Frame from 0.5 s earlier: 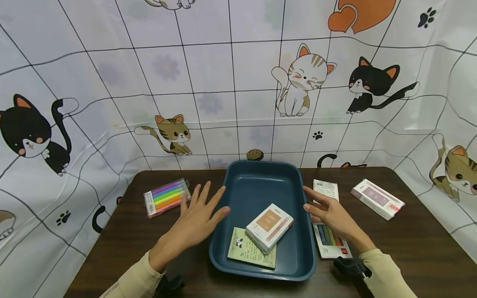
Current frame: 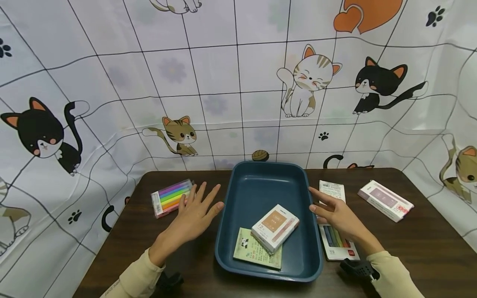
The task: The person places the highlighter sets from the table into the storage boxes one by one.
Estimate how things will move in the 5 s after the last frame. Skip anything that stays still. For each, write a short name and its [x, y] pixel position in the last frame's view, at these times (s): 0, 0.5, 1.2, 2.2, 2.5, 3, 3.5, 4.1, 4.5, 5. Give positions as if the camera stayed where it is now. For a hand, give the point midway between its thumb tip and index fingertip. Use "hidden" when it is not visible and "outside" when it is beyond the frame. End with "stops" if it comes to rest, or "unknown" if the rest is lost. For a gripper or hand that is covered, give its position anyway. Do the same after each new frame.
left hand: [218, 194] [209, 192] [185, 187] [176, 186] [170, 188] [163, 195] [162, 196] [157, 194] stops

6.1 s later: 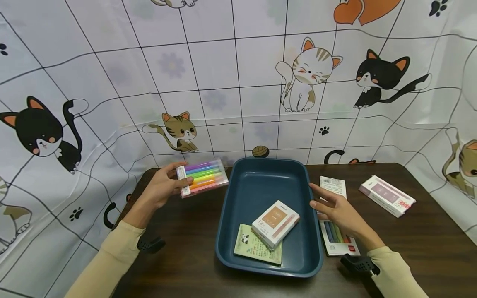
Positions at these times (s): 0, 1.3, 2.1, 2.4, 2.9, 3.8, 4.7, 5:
clear case of rainbow highlighters: [202, 178] [242, 173] [259, 176] [262, 182] [266, 187] stops
left hand: [188, 170] [229, 165] [248, 167] [251, 167] [244, 159] [230, 169] [230, 175] [230, 174]

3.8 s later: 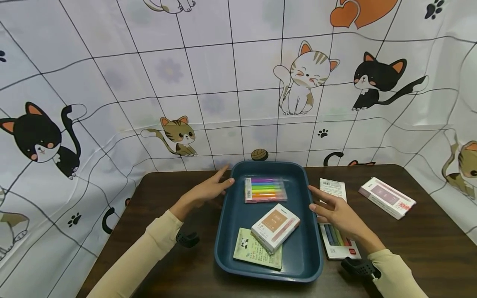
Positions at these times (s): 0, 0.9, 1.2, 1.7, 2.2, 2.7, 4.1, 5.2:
right hand: [307, 196] [307, 196] [307, 196] [306, 196] [307, 196] [317, 190] [383, 187] [386, 192]

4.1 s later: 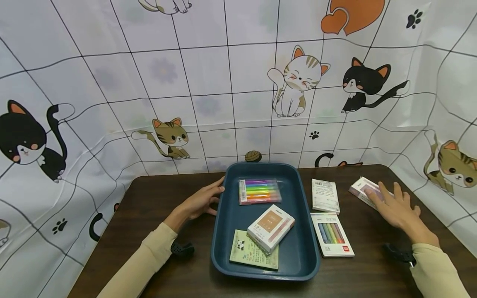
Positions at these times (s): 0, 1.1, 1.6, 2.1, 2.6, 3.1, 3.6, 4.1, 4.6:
white and mauve highlighter box: [372, 195] [373, 195] [371, 193] [374, 184] [360, 182] [327, 191] [307, 195] [284, 210] [267, 230]
right hand: [372, 186] [375, 190] [373, 187] [378, 180] [365, 177] [332, 183] [313, 188] [289, 203] [272, 220]

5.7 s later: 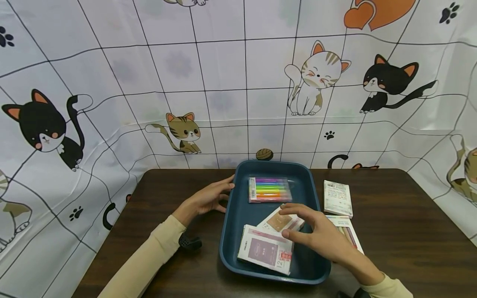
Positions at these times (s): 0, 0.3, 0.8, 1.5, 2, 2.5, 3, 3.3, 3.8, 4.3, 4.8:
right hand: [278, 221] [286, 209] [304, 194] [318, 192] [326, 197] [331, 200] [328, 200] [328, 200] [328, 201] [333, 198] [341, 191]

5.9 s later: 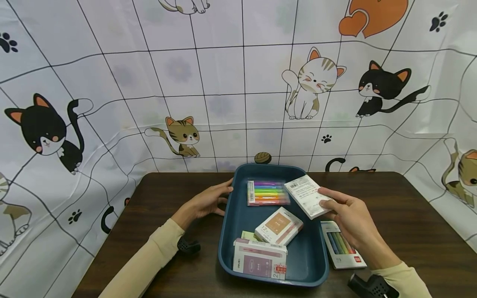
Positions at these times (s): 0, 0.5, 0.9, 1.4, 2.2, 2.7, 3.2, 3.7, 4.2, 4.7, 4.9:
small white box with printed text: [309, 196] [298, 204] [287, 214] [281, 220] [256, 211] stops
right hand: [317, 193] [305, 200] [293, 209] [287, 214] [296, 198] [296, 198] [293, 203] [290, 213] [305, 215] [332, 228] [337, 235]

